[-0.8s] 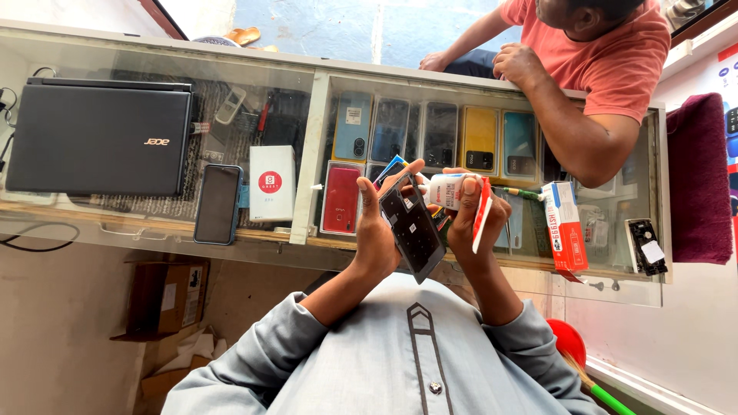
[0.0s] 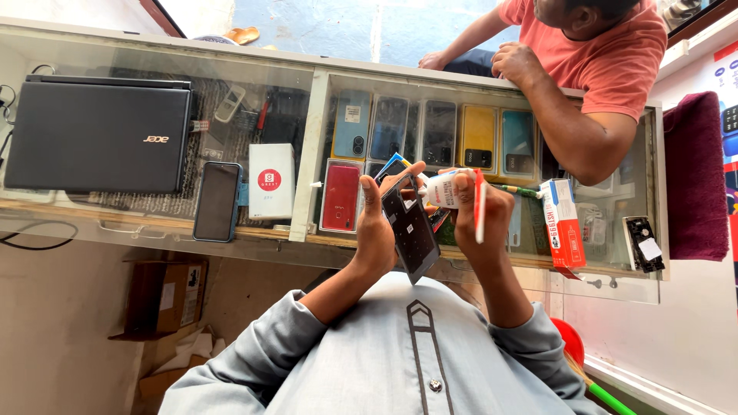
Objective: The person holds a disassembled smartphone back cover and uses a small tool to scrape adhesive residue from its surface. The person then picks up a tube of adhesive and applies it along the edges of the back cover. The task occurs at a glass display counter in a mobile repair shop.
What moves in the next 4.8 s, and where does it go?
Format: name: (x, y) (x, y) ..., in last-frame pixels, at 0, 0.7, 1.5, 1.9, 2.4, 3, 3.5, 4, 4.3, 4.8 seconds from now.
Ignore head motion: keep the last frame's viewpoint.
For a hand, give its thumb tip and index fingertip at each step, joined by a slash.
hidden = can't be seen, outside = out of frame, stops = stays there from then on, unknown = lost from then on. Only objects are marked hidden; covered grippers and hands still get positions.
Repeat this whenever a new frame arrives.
white and red adhesive tube: (457, 194) (444, 207) (455, 201) (448, 205) (444, 212) (454, 209) (453, 211) (451, 214) stops
left hand: (363, 179)/(421, 167) (358, 180)/(416, 167) (357, 179)/(417, 165) (358, 179)/(416, 165) (356, 177)/(412, 164) (362, 180)/(418, 167) (360, 179)/(416, 166) (356, 180)/(413, 164) (353, 180)/(411, 165) (348, 179)/(409, 161)
right hand: (460, 173)/(444, 176) (445, 187)/(444, 172) (460, 181)/(455, 184) (452, 187)/(452, 176) (445, 190)/(445, 178) (454, 193)/(453, 192) (453, 200)/(452, 191) (452, 202)/(452, 195) (452, 203)/(453, 199) (451, 205)/(452, 204)

